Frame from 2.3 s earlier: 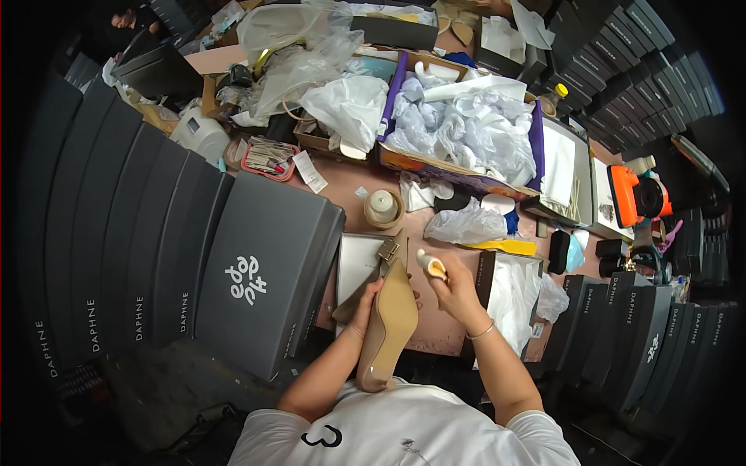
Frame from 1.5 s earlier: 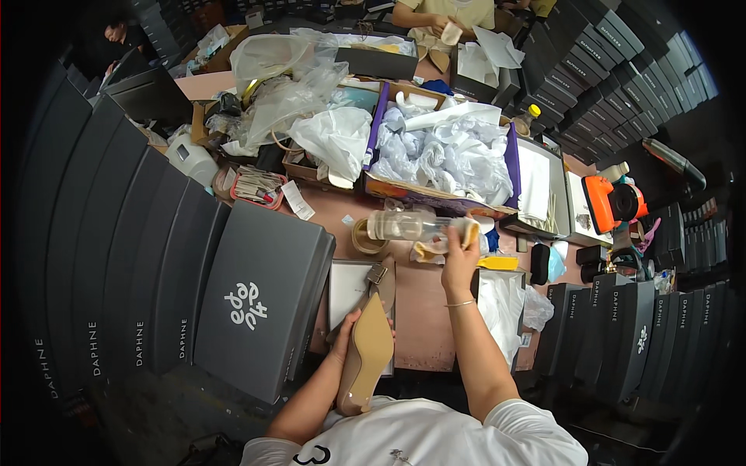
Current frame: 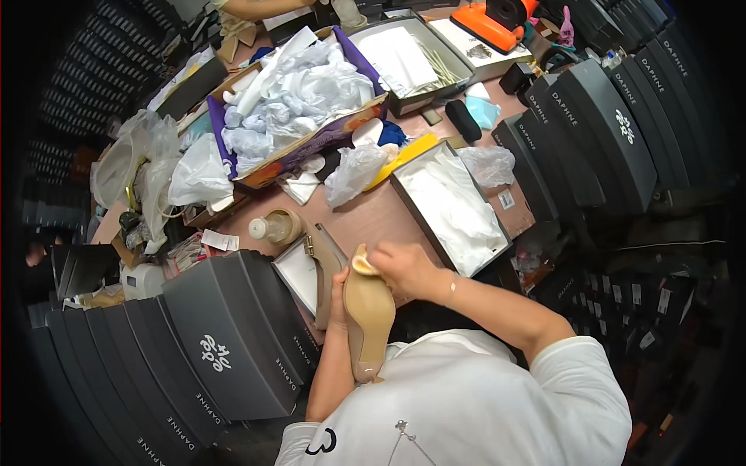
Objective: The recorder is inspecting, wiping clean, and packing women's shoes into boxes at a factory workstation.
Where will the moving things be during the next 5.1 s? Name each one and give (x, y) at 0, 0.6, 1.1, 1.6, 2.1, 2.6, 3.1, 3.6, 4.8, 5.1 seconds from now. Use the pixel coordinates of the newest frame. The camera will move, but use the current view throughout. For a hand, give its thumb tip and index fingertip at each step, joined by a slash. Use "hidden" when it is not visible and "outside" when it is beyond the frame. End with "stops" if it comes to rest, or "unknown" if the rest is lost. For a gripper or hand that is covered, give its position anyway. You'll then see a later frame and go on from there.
beige high-heeled shoe with buckle: (368, 317) (368, 332) (370, 327) (370, 326) (363, 291) (398, 285) (396, 275) (392, 264) (381, 258) (381, 258)
beige high-heeled shoe with buckle: (325, 274) (325, 274) (325, 274) (325, 274) (325, 274) (325, 274) (330, 269) (339, 286) (340, 271) (340, 271)
yellow and white wiping cloth: (362, 261) (343, 293) (358, 291) (361, 284) (379, 184) stops
translucent white wrapping sheet: (487, 165) (487, 165) (487, 165) (487, 165) (487, 165) (487, 165) (487, 165) (487, 165) (482, 245) (437, 257)
left hand: (344, 268)/(363, 247) (338, 267)/(360, 255) (342, 267)/(361, 250) (340, 269)/(361, 254) (330, 236)/(327, 227) (387, 262)/(365, 239) (339, 289)/(308, 275) (349, 276)/(332, 271) (461, 243)/(464, 205) (380, 256)/(377, 247)
right hand: (378, 272)/(375, 267) (368, 322)/(358, 317) (374, 296)/(376, 292) (384, 311)/(380, 306) (371, 298)/(366, 241) (404, 266)/(389, 251) (407, 266)/(396, 259) (397, 260)/(397, 246) (480, 238)/(483, 229) (477, 247)/(477, 235)

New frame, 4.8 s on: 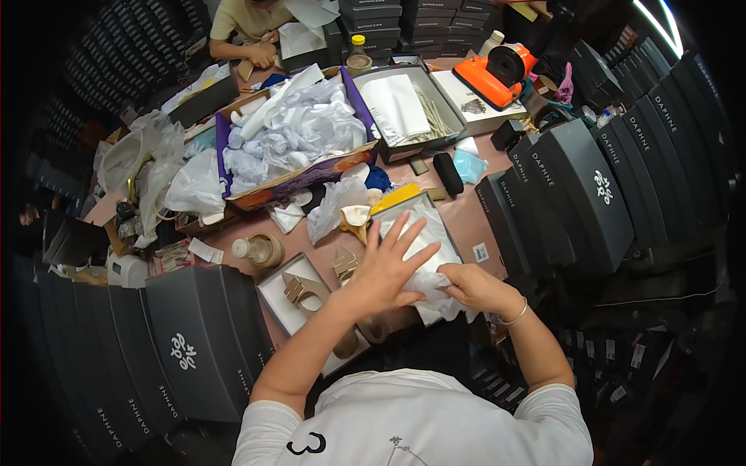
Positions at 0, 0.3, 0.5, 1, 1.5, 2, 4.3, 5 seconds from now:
beige high-heeled shoe with buckle: (315, 303) (315, 303) (315, 303) (315, 303) (315, 303) (315, 303) (300, 337) (344, 362)
translucent white wrapping sheet: (441, 291) (398, 299) (382, 308) (365, 338) (357, 324) (365, 319) (364, 280) (311, 320)
left hand: (421, 287)/(427, 252) (347, 289)/(345, 281) (323, 310)/(321, 305) (293, 334)/(292, 327) (290, 336)/(287, 329) (286, 336)/(294, 336) (298, 335)/(320, 327) (326, 321)/(323, 312)
right hand: (441, 285)/(445, 276) (438, 293)/(440, 281) (442, 279)/(442, 271) (448, 297)/(445, 291) (446, 283)/(442, 272) (460, 273)/(456, 271) (385, 276)/(378, 270) (365, 315)/(362, 312)

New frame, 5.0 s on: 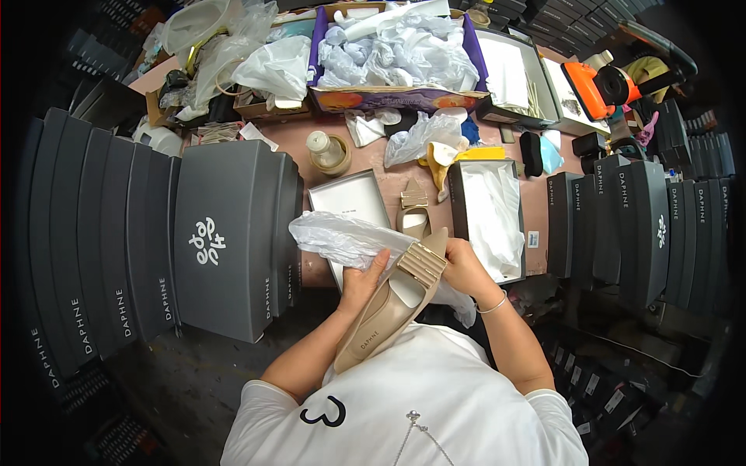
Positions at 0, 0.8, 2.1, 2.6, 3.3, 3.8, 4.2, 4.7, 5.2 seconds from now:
beige high-heeled shoe with buckle: (394, 301) (386, 300) (364, 302) (370, 284) (390, 269) (384, 279) (394, 277) (388, 231) (400, 283)
translucent white wrapping sheet: (371, 245) (377, 244) (384, 236) (388, 233) (371, 230) (351, 227) (361, 222) (339, 209) (335, 215)
translucent white wrapping sheet: (422, 137) (422, 137) (422, 137) (422, 137) (422, 137) (422, 137) (422, 137) (419, 140) (408, 192)
left hand: (385, 251)/(380, 241) (384, 286)/(393, 275) (366, 259)/(366, 236) (359, 244)/(354, 214) (371, 246)/(367, 225) (358, 249)/(352, 223) (365, 244)/(360, 218) (381, 233)/(373, 206) (387, 179)/(395, 170)
right hand: (426, 258)/(422, 254) (431, 229)/(416, 225) (401, 293)/(398, 257) (403, 208)/(410, 206) (373, 279)/(370, 268) (368, 249)/(365, 214) (375, 236)/(377, 209) (449, 143)/(452, 106) (463, 224)/(452, 218)

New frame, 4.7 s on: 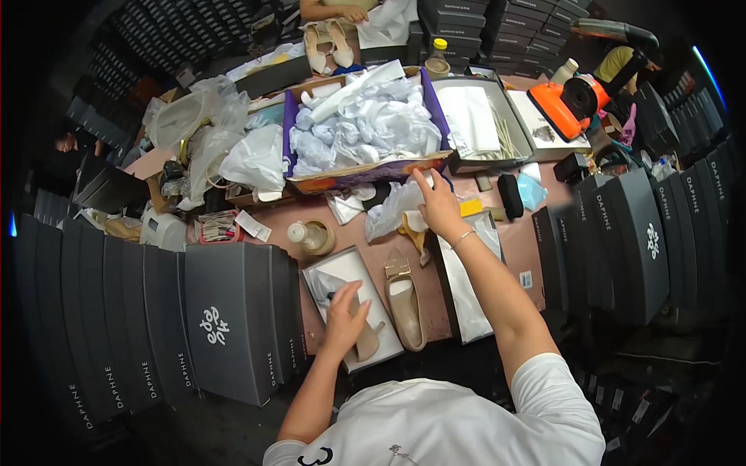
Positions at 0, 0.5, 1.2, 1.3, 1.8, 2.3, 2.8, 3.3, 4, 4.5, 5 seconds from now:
translucent white wrapping sheet: (394, 210) (384, 267) (387, 319) (394, 324) (407, 323) (419, 304) (412, 314) (411, 321) (414, 330) (411, 315) (470, 252)
left hand: (368, 304)/(358, 280) (362, 258)/(372, 245) (334, 330)/(337, 307) (335, 339)/(340, 323) (326, 344)/(342, 314) (355, 331)/(346, 317) (327, 322)/(324, 317) (334, 333)/(334, 329) (330, 331)/(342, 321) (324, 316)/(340, 297) (394, 325)/(381, 299)
right hand: (423, 206)/(418, 170) (437, 289)/(425, 285) (448, 318)/(443, 310) (456, 311)/(453, 305) (465, 296)/(470, 292) (485, 281)/(497, 266) (492, 286)/(485, 290) (486, 291)/(483, 289) (455, 316)/(449, 277) (483, 312)/(482, 286) (494, 286)/(504, 286)

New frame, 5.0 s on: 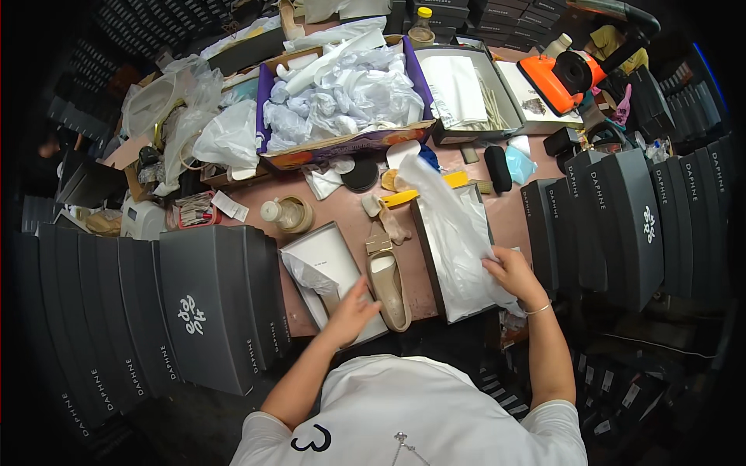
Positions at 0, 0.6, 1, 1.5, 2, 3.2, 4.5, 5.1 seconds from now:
beige high-heeled shoe with buckle: (387, 280) (370, 297) (348, 379) (362, 366) (368, 355) (358, 351) (366, 328) (363, 322)
translucent white wrapping sheet: (457, 227) (437, 215) (320, 264) (358, 288) (363, 290) (390, 300) (365, 268) (357, 266)
left hand: (377, 304)/(363, 276) (372, 310)/(368, 274) (342, 303)/(329, 280) (360, 309)/(371, 296) (373, 325)/(381, 305) (371, 306)/(371, 273) (357, 283)/(348, 247) (353, 289)/(336, 248)
right hand: (482, 264)/(492, 264) (458, 244)/(456, 236) (371, 314)/(370, 301) (416, 307)/(412, 307) (436, 295)/(420, 289) (418, 278)/(417, 262) (374, 283)/(379, 251) (373, 280)/(374, 259)

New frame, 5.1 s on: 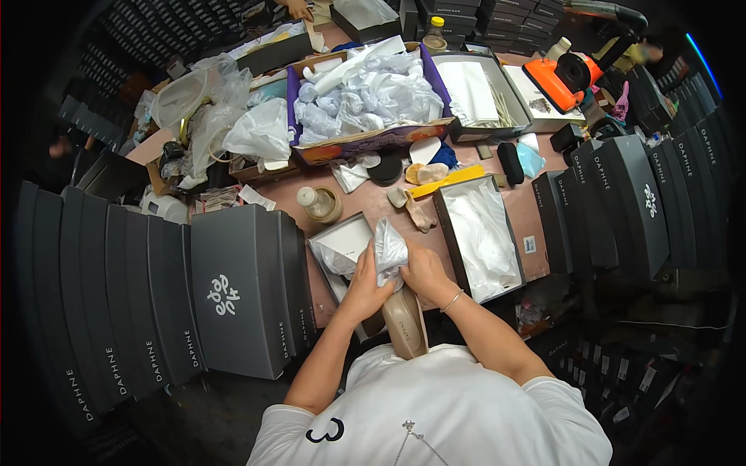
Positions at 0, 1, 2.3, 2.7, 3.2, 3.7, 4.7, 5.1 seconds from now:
beige high-heeled shoe with buckle: (400, 297) (419, 270) (434, 266) (429, 269) (420, 237) stops
beige high-heeled shoe with buckle: (340, 264) (358, 286) (388, 271) (387, 274) (356, 267) (351, 261) (351, 261) (351, 269)
translucent white wrapping sheet: (335, 259) (340, 264) (387, 327) (389, 326) (364, 300) (363, 297) hidden hidden
translucent white wrapping sheet: (389, 249) (413, 235) (448, 323) (445, 318) (424, 284) stops
white fabric shoe bag: (481, 239) (481, 239) (481, 239) (481, 239) (479, 235) (486, 212) (389, 269) (320, 295)
left hand: (384, 274)/(368, 233) (368, 310)/(349, 292) (375, 274)/(393, 249) (378, 273)/(390, 254) (348, 267)/(330, 252) (471, 249)/(460, 223) (398, 299)/(372, 266) (277, 307)/(266, 285)
right hand: (402, 266)/(401, 246) (429, 259)/(427, 244) (450, 256)/(429, 247) (442, 251)/(423, 247) (467, 221)/(479, 200) (491, 202)/(485, 205) (399, 274)/(407, 281) (389, 262)/(390, 252)

